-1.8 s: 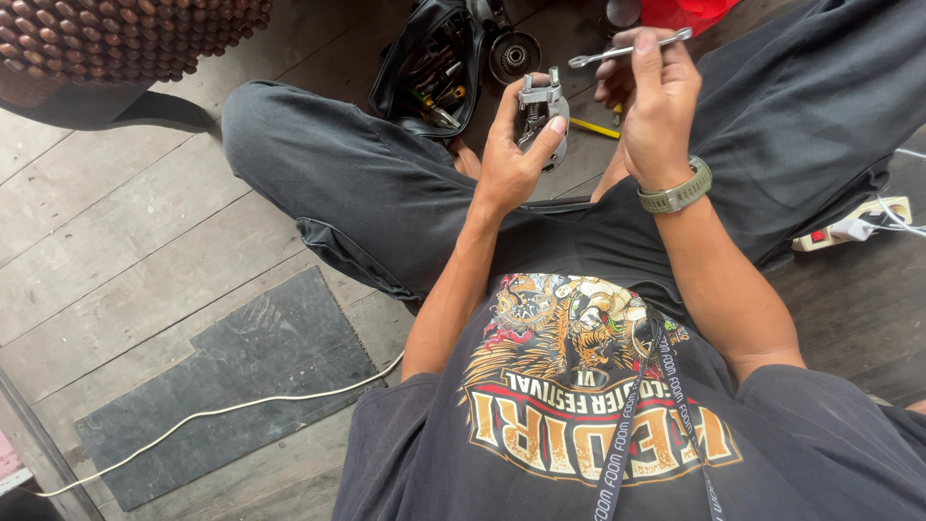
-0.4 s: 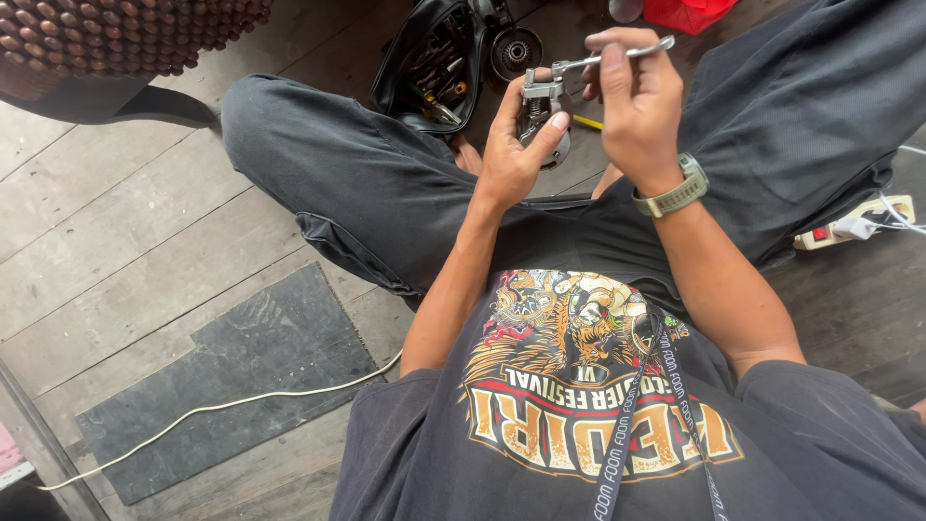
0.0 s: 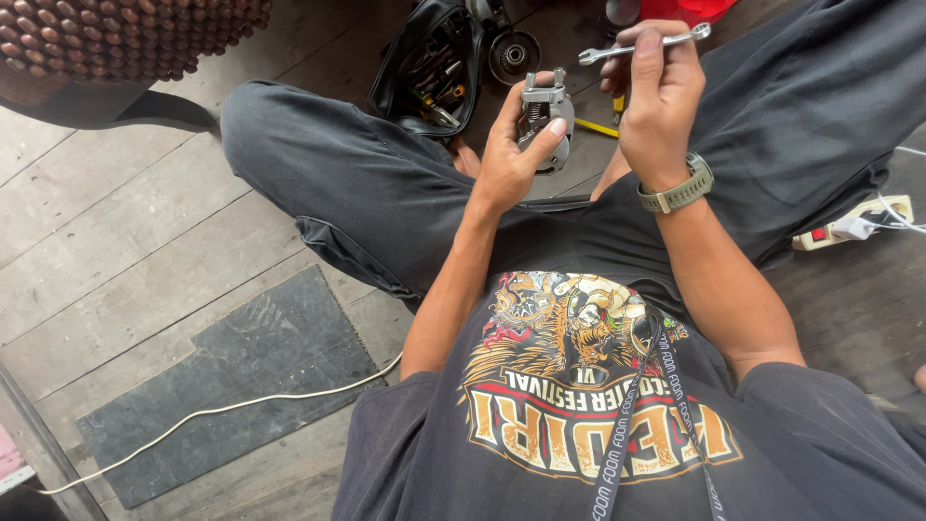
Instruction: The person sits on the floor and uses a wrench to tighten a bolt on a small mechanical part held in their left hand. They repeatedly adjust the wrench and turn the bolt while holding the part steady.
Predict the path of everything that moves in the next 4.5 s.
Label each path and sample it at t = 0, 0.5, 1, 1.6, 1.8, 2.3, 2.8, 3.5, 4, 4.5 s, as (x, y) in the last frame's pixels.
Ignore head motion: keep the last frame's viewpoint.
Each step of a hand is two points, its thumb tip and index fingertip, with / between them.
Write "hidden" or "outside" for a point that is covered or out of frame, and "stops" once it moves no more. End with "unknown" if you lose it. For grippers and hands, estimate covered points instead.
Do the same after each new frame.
silver combination wrench: (644, 45) (584, 96) (617, 59) (621, 69) (595, 88) (591, 88) (648, 46) (563, 100) (606, 56) (626, 55)
right hand: (647, 35)/(626, 42) (571, 91)/(570, 83) (606, 51)/(607, 53) (610, 63)/(605, 63) (579, 84)/(580, 78) (570, 83)/(582, 75) (645, 37)/(636, 43) (542, 99)/(554, 91) (610, 40)/(586, 53) (616, 53)/(608, 45)

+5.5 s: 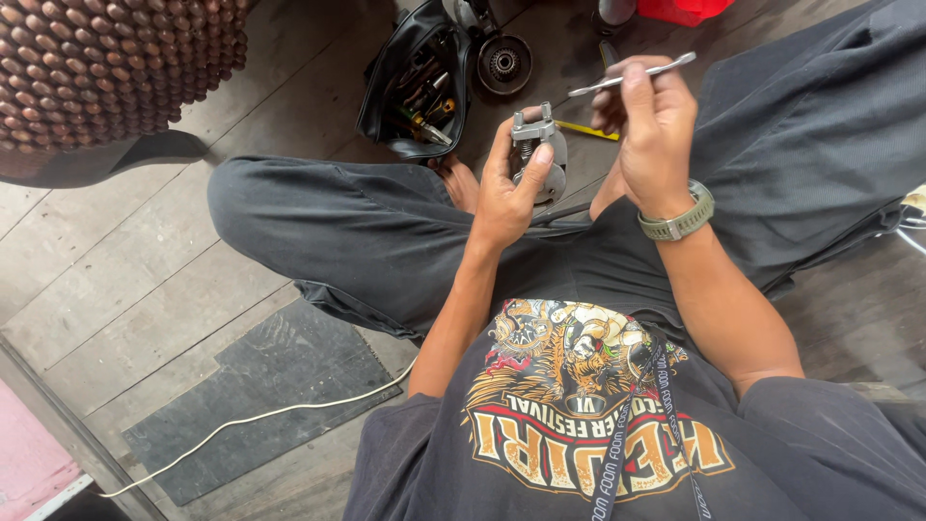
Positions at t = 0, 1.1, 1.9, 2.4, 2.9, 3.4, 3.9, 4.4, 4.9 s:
silver combination wrench: (631, 75) (612, 80) (637, 23) (635, 12) (580, 60) (608, 13) (619, 17) (565, 62) outside
small metal gear mechanism with springs: (537, 153) (546, 142) (543, 97) (547, 92) (541, 95) (541, 91) (536, 88) (536, 87) (545, 88)
left hand: (545, 149)/(541, 113) (559, 142)/(550, 110) (559, 93)/(551, 54) (562, 85)/(556, 43) (560, 91)/(546, 50) (556, 85)/(536, 43) (552, 82)/(534, 41) (557, 87)/(540, 46) (563, 89)/(535, 47)
right hand: (632, 67)/(616, 77) (600, 78)/(599, 76) (631, 9)/(617, 15) (629, 4)/(618, 9) (565, 61)/(564, 50) outside/(602, 11) (629, 1)/(614, 9) (544, 70)/(548, 50) outside

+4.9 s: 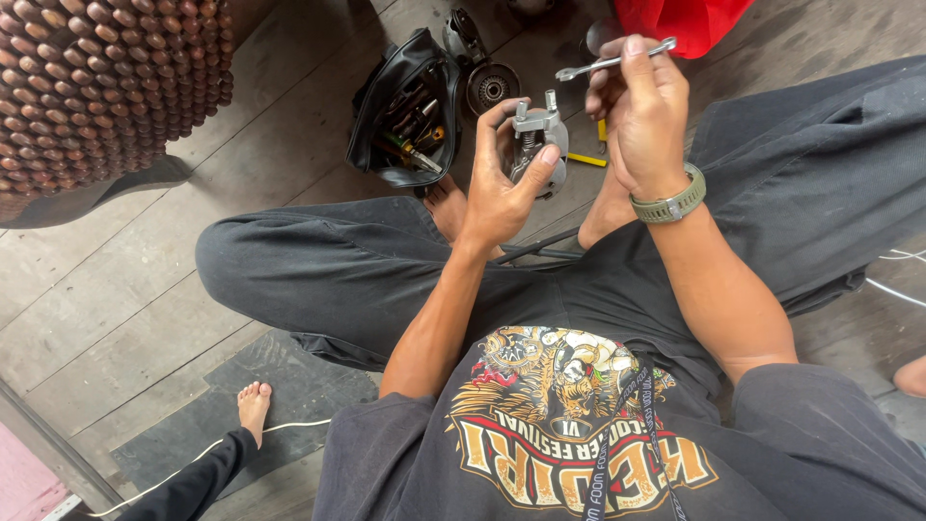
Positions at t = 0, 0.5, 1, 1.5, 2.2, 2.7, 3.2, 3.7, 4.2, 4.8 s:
silver combination wrench: (616, 61) (600, 117) (599, 105) (648, 61) (574, 129) (644, 54) (587, 118) (614, 77) (584, 101) (595, 101)
small metal gear mechanism with springs: (537, 146) (534, 146) (536, 146) (538, 147) (532, 145) (539, 139) (535, 136) (533, 137) (521, 120) (536, 113)
left hand: (554, 150)/(527, 105) (551, 148)/(537, 108) (554, 149)/(539, 108) (553, 153)/(530, 106) (561, 156)/(532, 107) (554, 153)/(528, 104) (558, 149)/(519, 103) (553, 148)/(515, 98) (527, 138)/(470, 98) (470, 119)/(490, 155)
right hand: (633, 42)/(606, 55) (595, 113)/(590, 106) (595, 99)/(582, 91) (658, 48)/(635, 57) (560, 126)/(561, 114) (660, 36)/(635, 48) (574, 121)/(574, 109) (615, 66)/(597, 67) (556, 94)/(538, 95) (575, 82)/(550, 85)

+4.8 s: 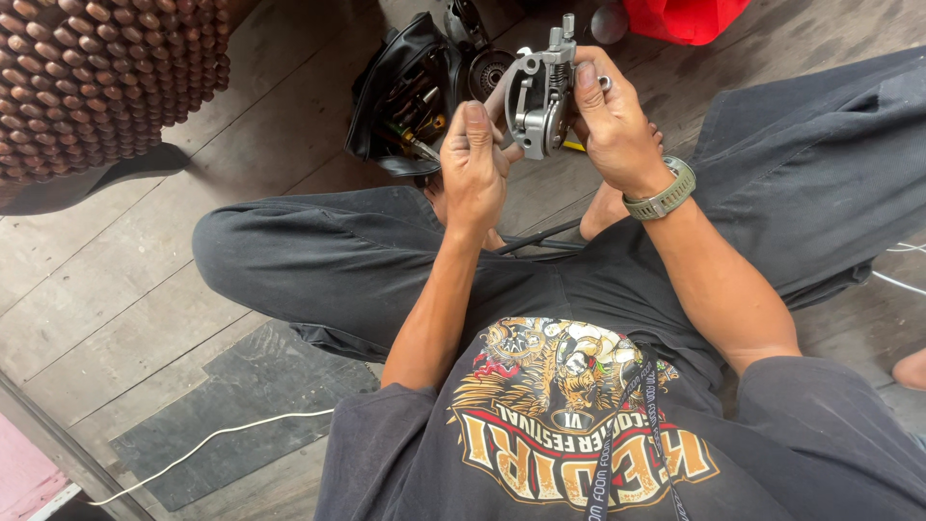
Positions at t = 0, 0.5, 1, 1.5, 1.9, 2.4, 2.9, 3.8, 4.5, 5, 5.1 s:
silver combination wrench: (600, 87) (599, 89) (585, 101) (556, 138) (552, 144) (548, 146) (551, 138) (554, 158) (560, 149) (564, 142) (563, 140)
small metal gear mechanism with springs: (540, 98) (541, 102) (521, 122) (508, 121) (513, 126) (510, 127) (512, 129) (511, 131) (516, 130) (515, 122) (519, 121)
left hand: (472, 105)/(492, 142) (501, 103)/(507, 66) (481, 106)/(501, 85) (448, 116)/(475, 98) (459, 120)/(489, 102) (462, 117)/(513, 92) (467, 135)/(479, 101) (465, 127)/(503, 102) (466, 121)/(519, 96) (459, 124)/(485, 97) (463, 119)/(491, 92)
right hand: (580, 66)/(554, 70) (574, 74)/(547, 70) (575, 84)/(550, 66) (493, 164)/(539, 100) (494, 155)/(541, 104) (495, 165)/(530, 100) (502, 149)/(544, 99) (503, 157)/(538, 118) (507, 154)/(540, 115) (509, 156)/(542, 96) (505, 157)/(549, 96)

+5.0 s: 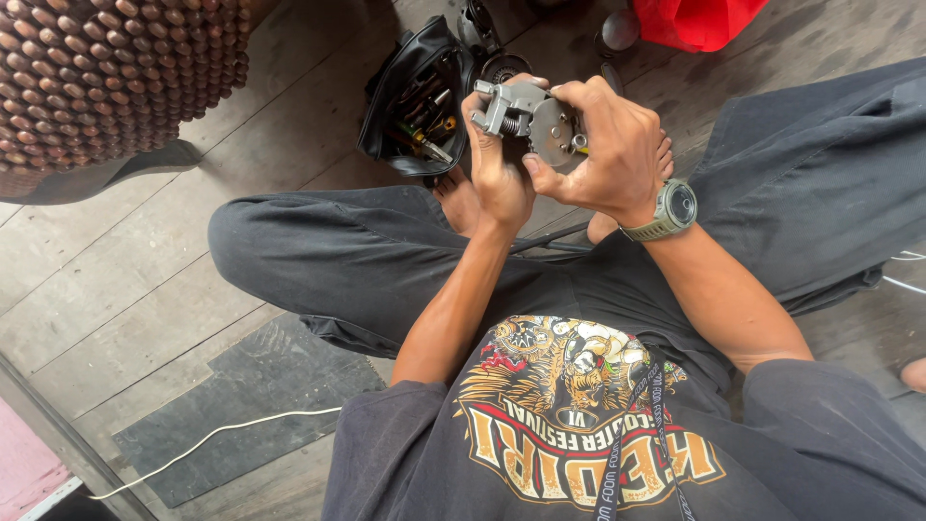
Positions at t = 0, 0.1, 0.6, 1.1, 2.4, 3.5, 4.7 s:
silver combination wrench: (579, 140) (577, 139) hidden hidden hidden outside (727, 16)
small metal gear mechanism with springs: (531, 120) (535, 119) (576, 98) (627, 72) (638, 36) (619, 58) (619, 83)
left hand: (475, 120)/(502, 94) (480, 115)/(507, 90) (521, 75)/(561, 53) (576, 30)/(621, 11) outside (599, 17)/outside (612, 36)/(657, 36)
right hand: (524, 153)/(558, 95) (520, 155)/(565, 95) (559, 143)/(609, 89) (605, 126)/(657, 59) (624, 95)/(677, 12) outside outside/(645, 9)

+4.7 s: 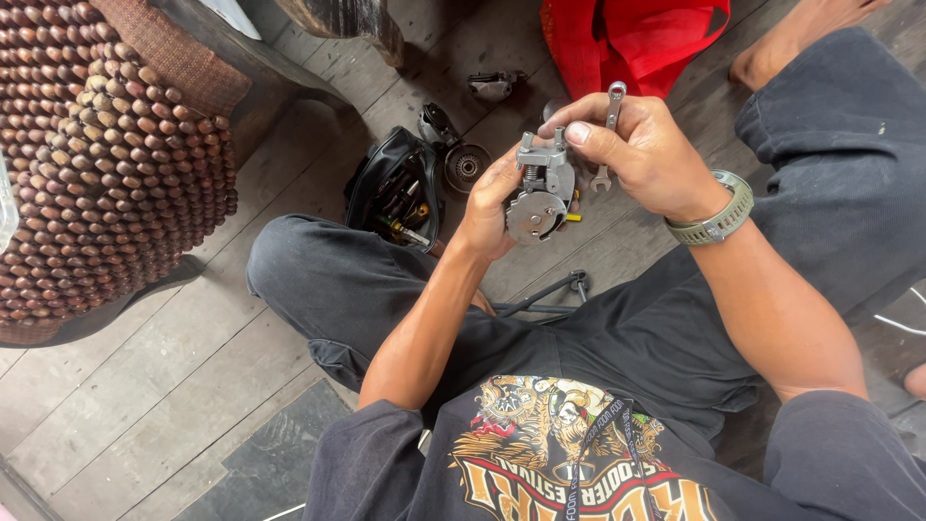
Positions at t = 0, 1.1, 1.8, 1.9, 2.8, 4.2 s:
silver combination wrench: (608, 136) (632, 81) (628, 89) (613, 103) (627, 85) (580, 149)
small metal gear mechanism with springs: (540, 188) (541, 167) (537, 165) (538, 166) (531, 181) (519, 161)
left hand: (522, 158)/(565, 144) (539, 163)/(547, 129) (535, 155)/(545, 123) (542, 160)/(544, 126) (524, 164)/(547, 147) (542, 172)/(505, 126)
right hand: (568, 130)/(545, 134) (618, 82)/(601, 70) (603, 78)/(588, 87) (576, 103)/(581, 111) (609, 88)/(596, 70) (562, 152)/(562, 137)

